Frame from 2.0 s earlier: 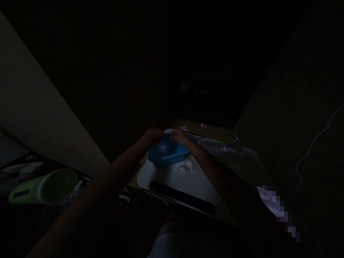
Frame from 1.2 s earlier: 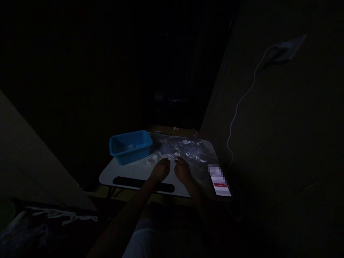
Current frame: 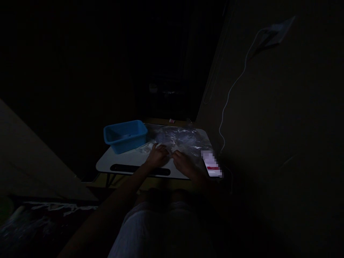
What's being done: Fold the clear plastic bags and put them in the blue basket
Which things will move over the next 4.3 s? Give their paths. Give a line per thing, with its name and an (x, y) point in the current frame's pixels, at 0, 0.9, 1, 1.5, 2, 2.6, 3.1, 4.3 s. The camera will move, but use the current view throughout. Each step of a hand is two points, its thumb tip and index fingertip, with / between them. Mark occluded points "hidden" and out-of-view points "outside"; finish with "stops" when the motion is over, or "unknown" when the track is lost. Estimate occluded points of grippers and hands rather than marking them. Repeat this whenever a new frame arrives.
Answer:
clear plastic bag: (171, 153) (167, 157) (168, 157) (170, 153) (172, 154) (173, 156) (172, 158) (168, 165)
left hand: (166, 157)/(170, 154) (154, 166)/(153, 166) (154, 165)/(152, 165) (155, 154)/(155, 153) (162, 147)/(158, 153) (162, 147)/(157, 155) (163, 154)/(159, 158) unknown
right hand: (175, 160)/(169, 157) (180, 151)/(181, 152) (181, 151)/(181, 152) (186, 151)/(181, 144) (183, 151)/(179, 148) (183, 149)/(181, 144) (181, 156)/(179, 144) (182, 171)/(177, 171)

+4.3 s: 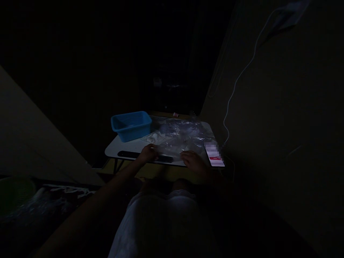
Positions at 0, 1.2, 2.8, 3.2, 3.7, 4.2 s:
right hand: (184, 160)/(179, 160) (185, 166)/(184, 168) unknown

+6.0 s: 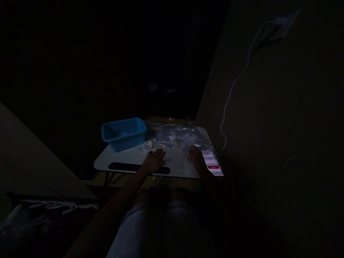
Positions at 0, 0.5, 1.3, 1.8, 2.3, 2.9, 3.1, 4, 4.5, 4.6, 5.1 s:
right hand: (190, 151)/(187, 145) (185, 149)/(183, 150) (175, 159)/(171, 156) (178, 159)/(171, 158) (185, 158)/(179, 155) (185, 160)/(178, 156) (185, 159)/(179, 155) (190, 165)/(184, 164) (183, 161)/(179, 156) stops

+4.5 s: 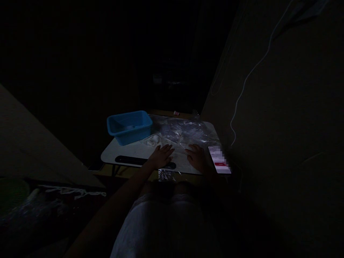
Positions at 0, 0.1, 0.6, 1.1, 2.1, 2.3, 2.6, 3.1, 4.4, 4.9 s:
right hand: (189, 156)/(185, 151) (188, 156)/(185, 151) (187, 155)/(185, 149) (187, 156)/(185, 151) (193, 163)/(188, 160) (194, 164)/(190, 160) (192, 162)/(188, 156) (192, 163)/(187, 157) (188, 158)/(186, 152) (187, 155)/(185, 152)

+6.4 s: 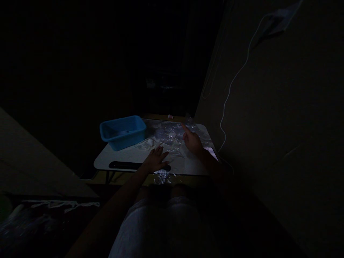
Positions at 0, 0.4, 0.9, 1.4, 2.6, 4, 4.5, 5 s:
right hand: (186, 138)/(179, 128) (184, 158)/(178, 156) (186, 159)/(180, 156) (186, 160)/(183, 161) (185, 162)/(180, 161) (181, 159)/(179, 153) stops

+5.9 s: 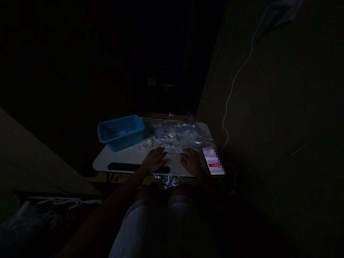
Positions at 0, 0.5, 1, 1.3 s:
right hand: (182, 159)/(179, 155) (185, 160)/(183, 162) (186, 161)/(181, 158) (180, 163)/(174, 156)

